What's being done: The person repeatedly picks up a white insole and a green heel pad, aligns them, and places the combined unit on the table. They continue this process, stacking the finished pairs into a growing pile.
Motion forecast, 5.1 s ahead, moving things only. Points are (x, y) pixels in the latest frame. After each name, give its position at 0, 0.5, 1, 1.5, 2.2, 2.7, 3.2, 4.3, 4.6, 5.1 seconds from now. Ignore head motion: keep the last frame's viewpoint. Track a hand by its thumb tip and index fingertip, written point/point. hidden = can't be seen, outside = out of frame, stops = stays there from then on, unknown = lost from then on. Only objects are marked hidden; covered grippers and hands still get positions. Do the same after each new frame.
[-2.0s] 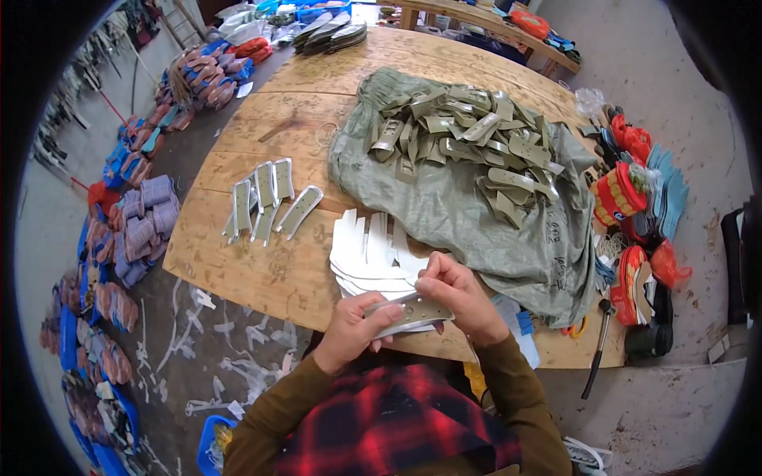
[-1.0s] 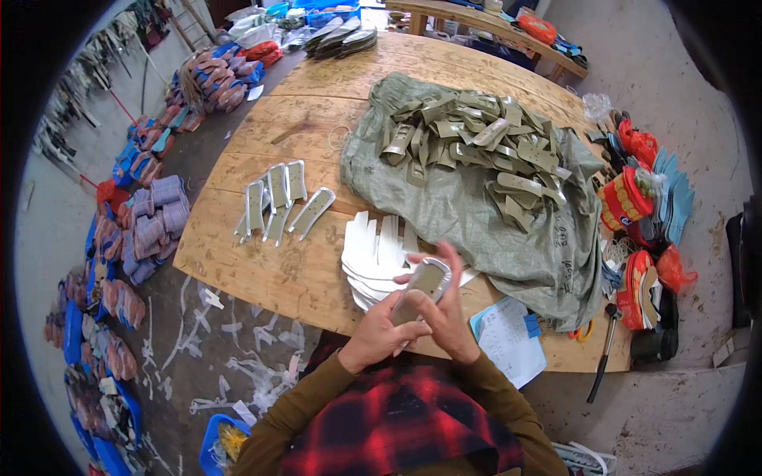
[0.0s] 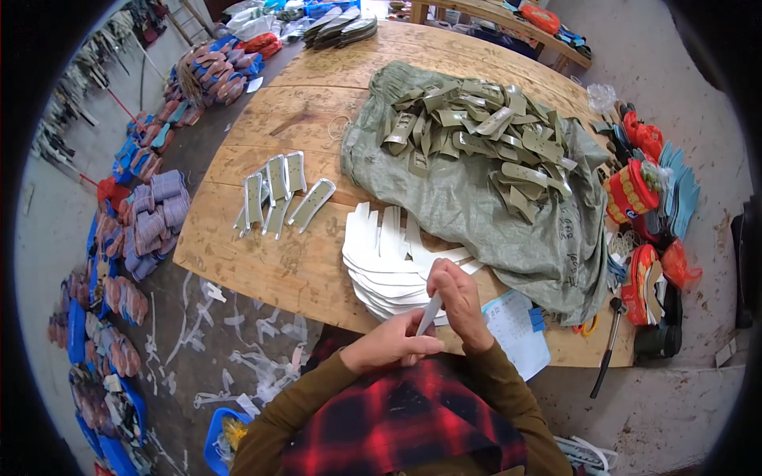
green heel pad with silver-white trim: (430, 314) (416, 305) (378, 241) (315, 159) stops
white V-shaped strip: hidden hidden hidden (393, 242) (398, 269) (411, 279) (411, 290) (401, 278) (404, 277) (427, 294)
green heel pad: (522, 205) (522, 205) (522, 205) (522, 205) (529, 207) (535, 214) (456, 272) (440, 280) (432, 304) (423, 306)
left hand: (434, 334)/(435, 334) (420, 322)/(434, 329) (359, 255)/(368, 272) (372, 289)/(371, 283) (390, 255)/(410, 254) (394, 266)/(417, 256) (399, 274)/(426, 263) (393, 275)/(430, 268) (397, 273)/(397, 274) (399, 307)/(408, 293)
right hand: (439, 271)/(428, 284) (421, 302)/(418, 297) (424, 276)/(420, 252) (402, 269)/(395, 258) (536, 210)/(535, 194) (537, 224)/(540, 207) (448, 292)/(453, 270) (433, 296)/(438, 274) (436, 313)/(440, 295) (433, 321)/(433, 305)

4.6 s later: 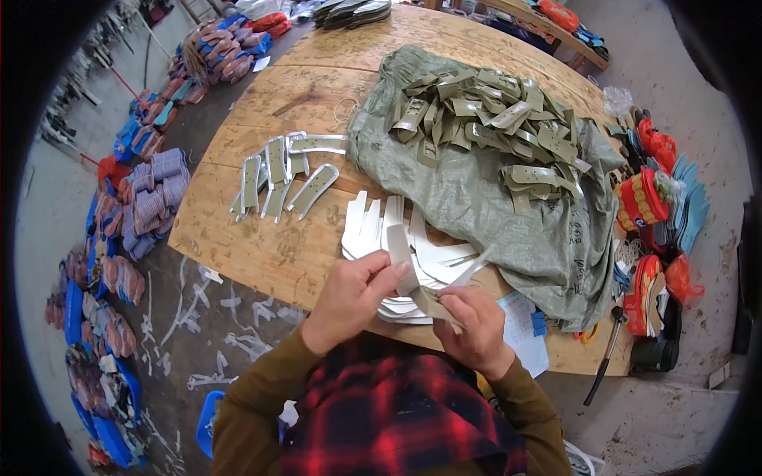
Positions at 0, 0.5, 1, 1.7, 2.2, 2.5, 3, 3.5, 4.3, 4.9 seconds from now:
white V-shaped strip: (407, 276) (418, 297) (399, 297) (403, 316) (416, 271) (422, 287) (427, 283) (429, 288) (396, 343) (452, 346)
green heel pad: (436, 307) (421, 310) (430, 303) (431, 296) (404, 298) (402, 318) (423, 303) (415, 286) (409, 318) (436, 326)
left hand: (400, 272)/(400, 272) (401, 310)/(412, 295) (408, 296)/(426, 287) (420, 277)/(419, 289) (417, 306)/(428, 272) (406, 311)/(403, 305) (411, 299)/(407, 295) (412, 290)/(405, 282) (424, 285)/(415, 292) (411, 333)/(416, 300)
right hand: (439, 316)/(444, 298) (435, 322)/(437, 307) (436, 319)/(439, 297) (430, 320)/(429, 288) (434, 314)/(441, 276) (434, 287)/(418, 284) (442, 293)/(434, 281) (494, 289)/(474, 275) (440, 275)/(438, 297) (429, 326)/(443, 331)

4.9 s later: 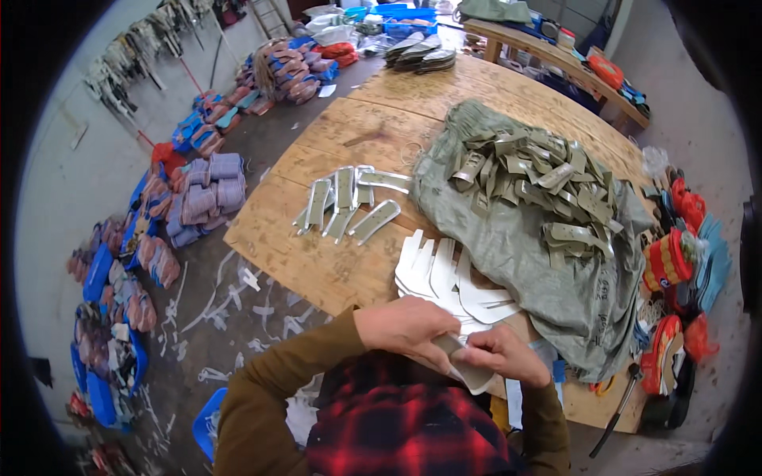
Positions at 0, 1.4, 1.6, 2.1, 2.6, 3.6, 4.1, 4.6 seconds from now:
white V-shaped strip: (475, 386) (465, 334) (457, 327) (455, 326) (448, 318) (360, 162) stops
green heel pad: (464, 362) (471, 346) (461, 334) (456, 337) (453, 328) (360, 162) stops
left hand: (446, 358)/(454, 331) (467, 345)/(472, 352) (463, 336)/(465, 345) (448, 311)/(467, 354) (456, 335)/(465, 347) (310, 372)/(314, 384) (353, 349)/(352, 361) (358, 329)/(354, 341)
right hand: (462, 355)/(473, 362) (497, 303)/(490, 310) (492, 301)/(484, 293) (495, 307)/(487, 306) (476, 313)/(469, 303) (503, 449)/(495, 449) (483, 399)/(481, 398) (484, 394)/(482, 395)

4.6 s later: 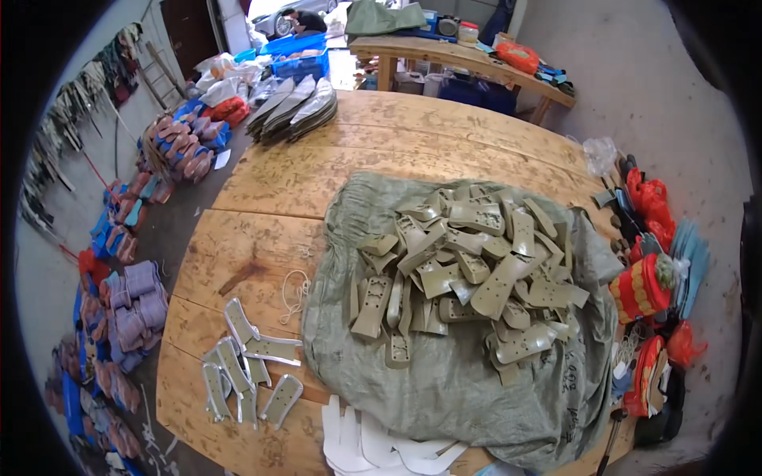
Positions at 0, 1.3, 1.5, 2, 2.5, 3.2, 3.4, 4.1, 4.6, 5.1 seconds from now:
white V-shaped strip: hidden (414, 394) (412, 400) (403, 414) (389, 420) (416, 430) (420, 432) (415, 434) (413, 436) (424, 448)
green heel pad: (524, 345) (524, 345) (524, 345) (524, 345) (546, 356) (502, 399) (548, 423) outside outside outside
left hand: (319, 444)/(321, 455) outside outside (405, 460)/(426, 451) (384, 465)/(405, 454) outside/(409, 464) outside/(407, 468) outside/(417, 474) outside outside
right hand: (467, 462)/(466, 462) (439, 460)/(438, 453) (440, 462)/(441, 458) (534, 356)/(551, 344) (530, 368)/(542, 358) (501, 403)/(507, 393) (531, 430)/(537, 415) outside outside outside

